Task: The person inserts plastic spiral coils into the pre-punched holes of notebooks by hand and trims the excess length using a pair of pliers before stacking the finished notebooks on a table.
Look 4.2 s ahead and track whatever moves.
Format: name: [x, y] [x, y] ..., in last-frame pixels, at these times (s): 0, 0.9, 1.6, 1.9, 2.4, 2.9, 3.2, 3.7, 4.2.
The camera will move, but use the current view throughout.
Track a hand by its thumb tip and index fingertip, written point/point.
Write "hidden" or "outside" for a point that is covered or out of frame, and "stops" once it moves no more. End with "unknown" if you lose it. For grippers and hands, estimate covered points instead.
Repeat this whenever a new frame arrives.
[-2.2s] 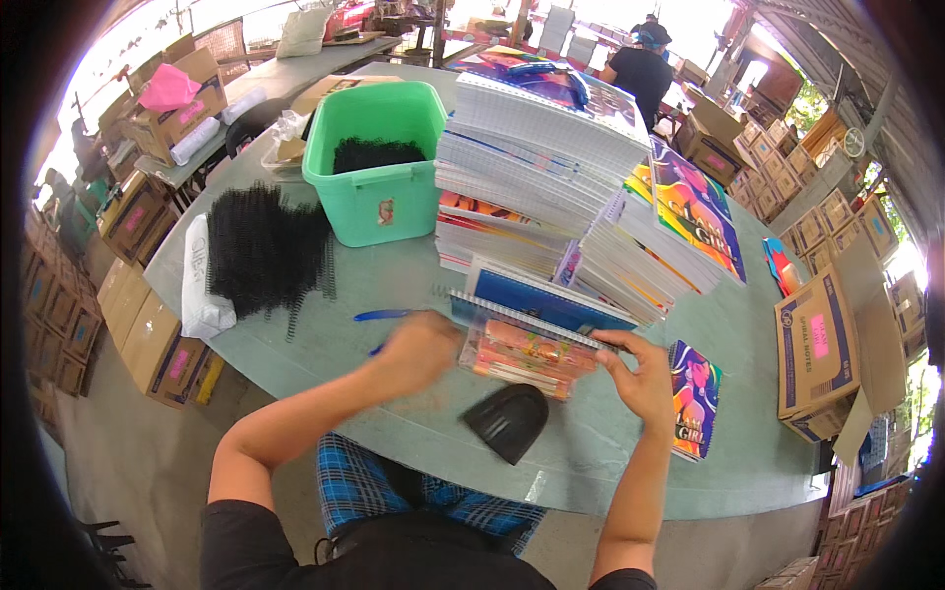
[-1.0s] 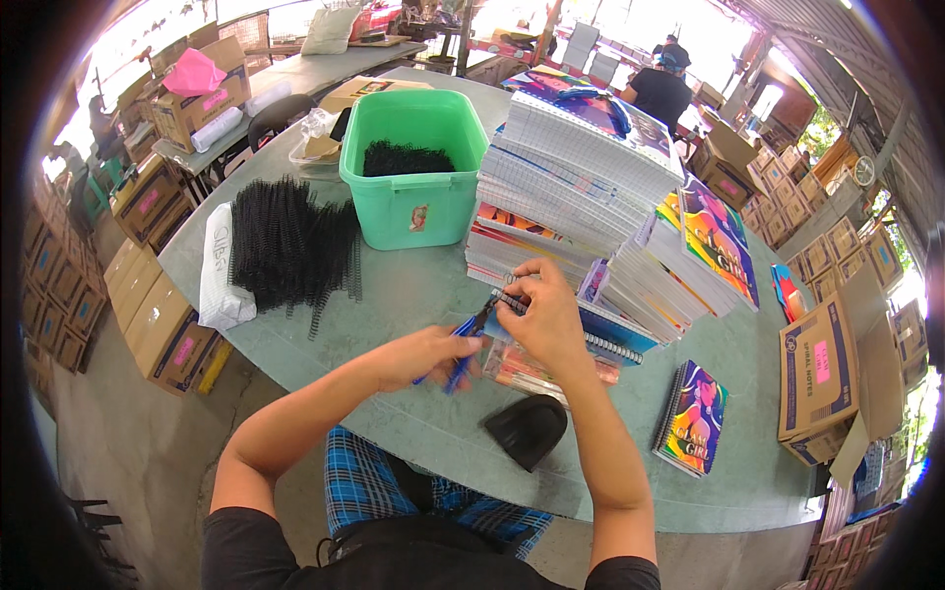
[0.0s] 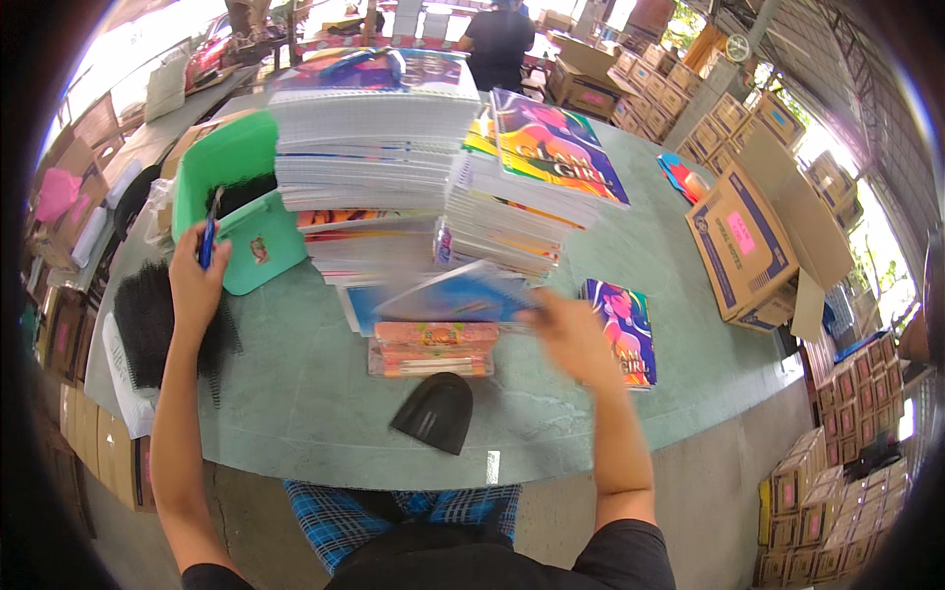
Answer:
blue-handled pliers: [208, 239] [336, 366] [325, 388] stops
colorful notebook with blue back: [465, 298] [620, 339] stops
colorful notebook with blue back: [376, 305] [376, 305] [355, 319] [377, 313] [433, 316] [406, 306] [406, 312] [396, 316] [391, 313]
black spiral coil: hidden hidden hidden [173, 318] [223, 321] [288, 323] [274, 375] [278, 338] [299, 317]
left hand: [222, 245]/[209, 229] [336, 385]/[316, 354] [217, 320]/[214, 332] [172, 320]/[165, 326] [371, 372]/[368, 322] [313, 306]/[310, 297] [336, 321]/[328, 314] [323, 312]/[306, 303] [320, 312]/[313, 299]
right hand: [524, 318]/[529, 303] [651, 337]/[656, 326] [492, 307]/[490, 293] [370, 288]/[366, 269] [359, 316]/[369, 294] [342, 319]/[347, 296] [345, 313]/[349, 296] [354, 317]/[345, 301] [353, 304]/[356, 291]

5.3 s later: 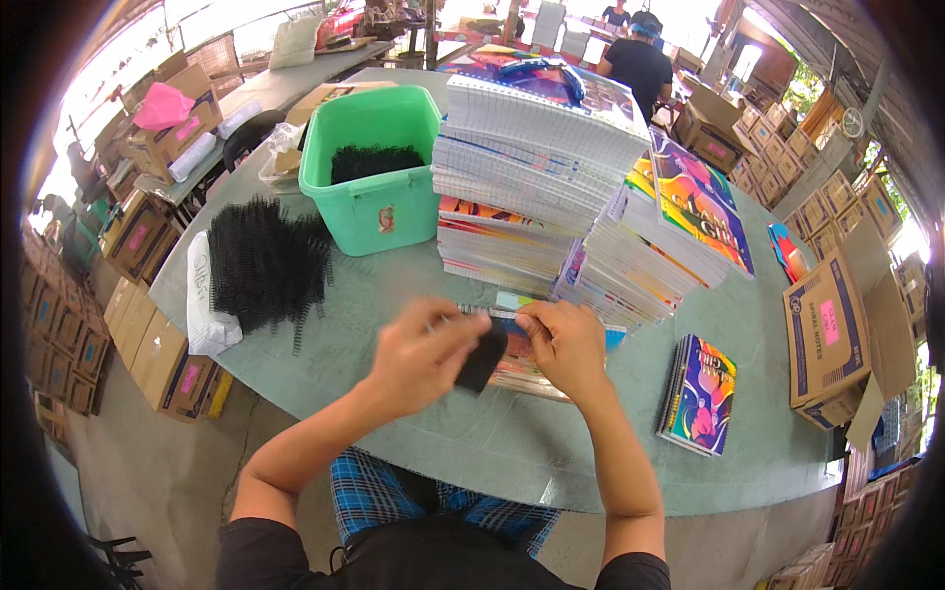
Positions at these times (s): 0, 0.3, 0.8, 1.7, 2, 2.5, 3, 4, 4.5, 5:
blue-handled pliers: [426, 367] [426, 367] [426, 367] [426, 367] [436, 362] [461, 302] [479, 300] [390, 342] stops
black rubber pad: [480, 358] [453, 302] [462, 397] [485, 420] [471, 407] [471, 407] [471, 407] [471, 369] [489, 385] [519, 334]
colorful notebook with blue back: [534, 323] [539, 326] [535, 319] [532, 318] [532, 307] [529, 307] [529, 310] [523, 304] [528, 318] [546, 316]
black spiral coil: [470, 310] [463, 301] [454, 290] [471, 282] [462, 268] [452, 270] [436, 263] [448, 251] [481, 300] [426, 277]
left hand: [468, 343]/[484, 322] [452, 315]/[460, 289] [452, 371]/[465, 350] [485, 395]/[494, 373] [418, 380]/[434, 349] [448, 324]/[440, 295] [451, 324]/[446, 296] [462, 317]/[470, 292] [480, 339]/[493, 322] [500, 321]/[510, 299]
right hand: [520, 317]/[524, 313] [524, 319]/[524, 312] [483, 309]/[489, 292] [510, 303]/[509, 279] [501, 290]/[506, 269] [504, 297]/[504, 282] [497, 302]/[503, 284] [553, 308]/[558, 290] [561, 327]/[559, 320] [562, 329]/[561, 322]

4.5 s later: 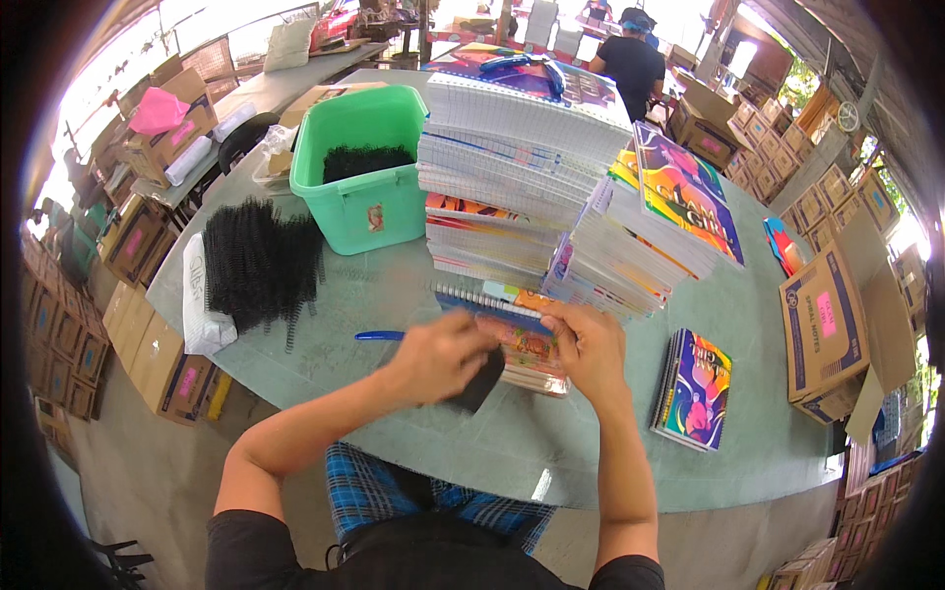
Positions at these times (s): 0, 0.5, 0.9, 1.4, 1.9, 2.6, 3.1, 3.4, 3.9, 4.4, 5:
blue-handled pliers: [380, 336] [380, 336] [380, 336] [380, 336] [380, 336] [380, 336] [380, 336] [380, 336] [380, 336] [406, 346] [441, 294]
black rubber pad: [477, 379] [506, 328] [515, 349] [526, 341] [532, 374] [527, 448] [524, 439] stops
colorful notebook with blue back: [517, 313] [538, 307] [556, 311] [577, 316] [558, 295] [563, 314] [580, 330] [581, 331] [539, 317] [535, 313] [483, 317]
black spiral coil: [470, 295] [415, 273] [516, 289] [570, 312] [520, 275] [518, 299] [510, 311] [517, 311] [512, 303] [529, 286] [518, 286]
left hand: [468, 334]/[480, 317] [486, 315]/[496, 293] [498, 315]/[510, 293] [522, 305]/[533, 282] [543, 331]/[556, 312] [562, 410]/[566, 381] [555, 337]/[553, 309] [555, 346]/[559, 313] [592, 352]/[606, 332] [401, 367]/[415, 331] [422, 322]/[434, 320]
right hand: [549, 321]/[548, 315] [551, 324]/[550, 316] [572, 328]/[573, 310] [577, 329]/[576, 319] [604, 323]/[577, 311] [579, 336]/[576, 318] [579, 338]/[581, 321] [583, 335]/[584, 322] [581, 346]/[582, 333] [576, 318]/[589, 289] [460, 276]/[444, 252]

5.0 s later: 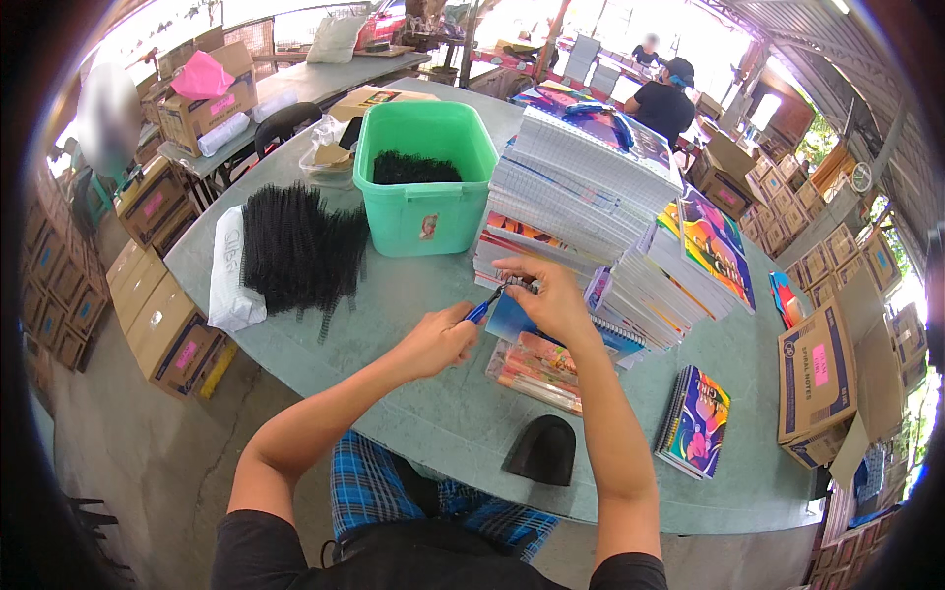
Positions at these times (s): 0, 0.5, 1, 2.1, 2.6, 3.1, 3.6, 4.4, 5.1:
blue-handled pliers: [483, 307] [479, 326] [456, 272] [451, 259] [460, 344] stops
colorful notebook with blue back: [554, 327] [564, 331] [569, 327] [706, 422] [697, 418] stops
black spiral coil: [569, 307] [589, 328] [578, 326] [672, 409] stops
batch of unbound blue-backed notebooks: [716, 245] [716, 245] [716, 245] [716, 245] [716, 245] [716, 245] [716, 245] [710, 226] [713, 223]
left hand: [470, 329]/[476, 330] [487, 319]/[482, 341] [480, 291]/[472, 297] [457, 265]/[449, 253] [450, 350]/[444, 325] [457, 357]/[450, 330] stops
right hand: [511, 292]/[499, 268] [513, 297]/[515, 282] [503, 310]/[502, 294] [673, 404]/[688, 395] [699, 387]/[710, 385] [664, 248]/[668, 213] [680, 267]/[670, 226] [679, 252]/[672, 227] [686, 246]/[673, 223]

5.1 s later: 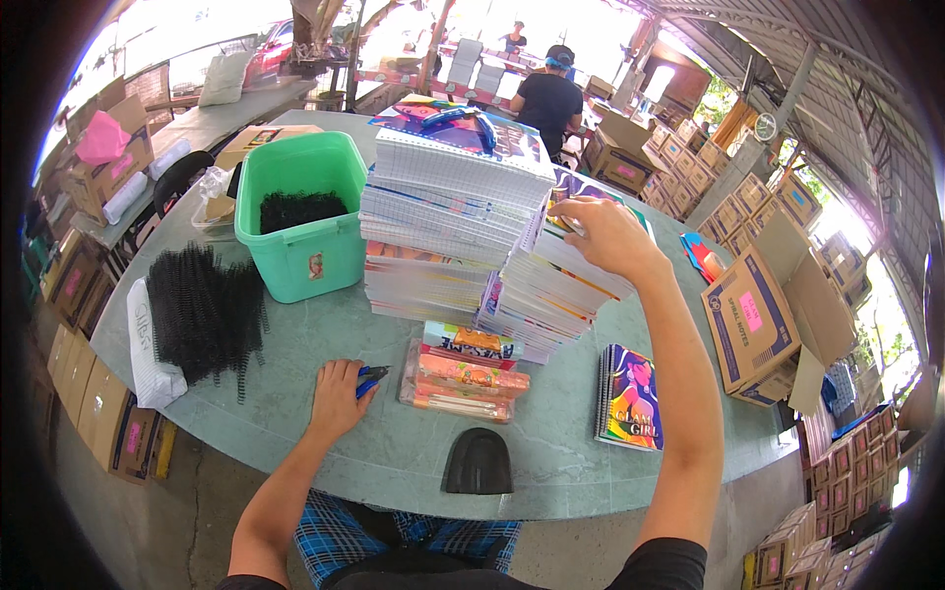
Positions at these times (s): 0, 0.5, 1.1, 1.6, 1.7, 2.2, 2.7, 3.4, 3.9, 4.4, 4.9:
blue-handled pliers: [369, 379] [336, 373] stops
batch of unbound blue-backed notebooks: [598, 206] [675, 250] [464, 328] [480, 336] [469, 342] [483, 348] [481, 347] [495, 325] [492, 326] stops
black spiral coil: hidden hidden hidden hidden hidden hidden [228, 293] [352, 326] [354, 342] [406, 340] [354, 369]
left hand: [373, 389]/[360, 365] [434, 371]/[402, 312] [414, 353]/[393, 317] [428, 297]/[426, 307] [400, 298]/[411, 302] [298, 318]/[287, 315] [228, 287]/[220, 291] [363, 337]/[364, 322] [371, 350]/[369, 336] [407, 338]/[402, 327] [408, 357]/[399, 355]
right hand: [574, 236]/[556, 215] [753, 264]/[767, 233] [532, 348]/[540, 302] [553, 326]/[544, 325] [549, 329]/[543, 325] [562, 328]/[561, 330] [454, 335]/[462, 306] [413, 334]/[434, 329] [414, 327]/[432, 321] [425, 351]/[426, 335] [433, 363]/[423, 345]

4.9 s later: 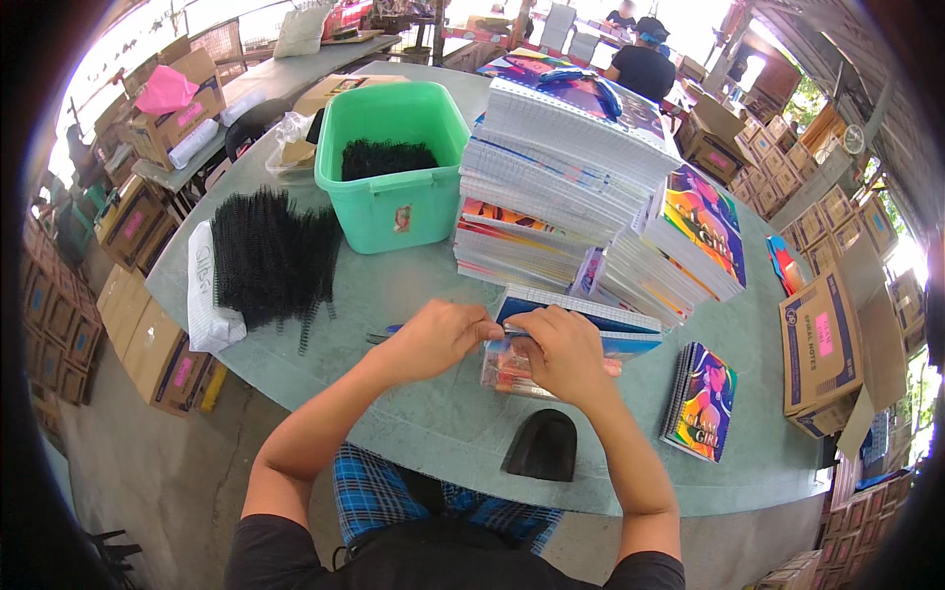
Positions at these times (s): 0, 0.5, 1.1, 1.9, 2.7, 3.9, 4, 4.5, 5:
black rubber pad: [542, 447] [542, 447] [550, 449] [492, 375] [464, 441] [516, 347] [511, 378] [483, 407] [483, 407]
colorful notebook with blue back: [598, 347] [592, 338] [586, 337] [565, 333] [575, 342] [559, 327] [548, 323] stops
black spiral coil: [436, 333] [476, 310] [460, 312] [440, 309] [437, 314] [530, 313] [474, 294] [505, 312] [462, 297]
left hand: [496, 328]/[486, 324] [483, 311]/[480, 297] [531, 429]/[542, 401] [457, 342]/[467, 324] [480, 414]/[491, 394] [498, 332]/[504, 311] [501, 362]/[505, 340] [491, 313]/[489, 298] [513, 317]/[502, 302]
right hand: [521, 337]/[514, 316] [504, 329]/[503, 304] [507, 322]/[512, 306] [518, 317]/[520, 300] [520, 323]/[519, 307] [552, 330]/[554, 319] [541, 330]/[545, 312] [528, 323]/[530, 303] [534, 322]/[532, 306]

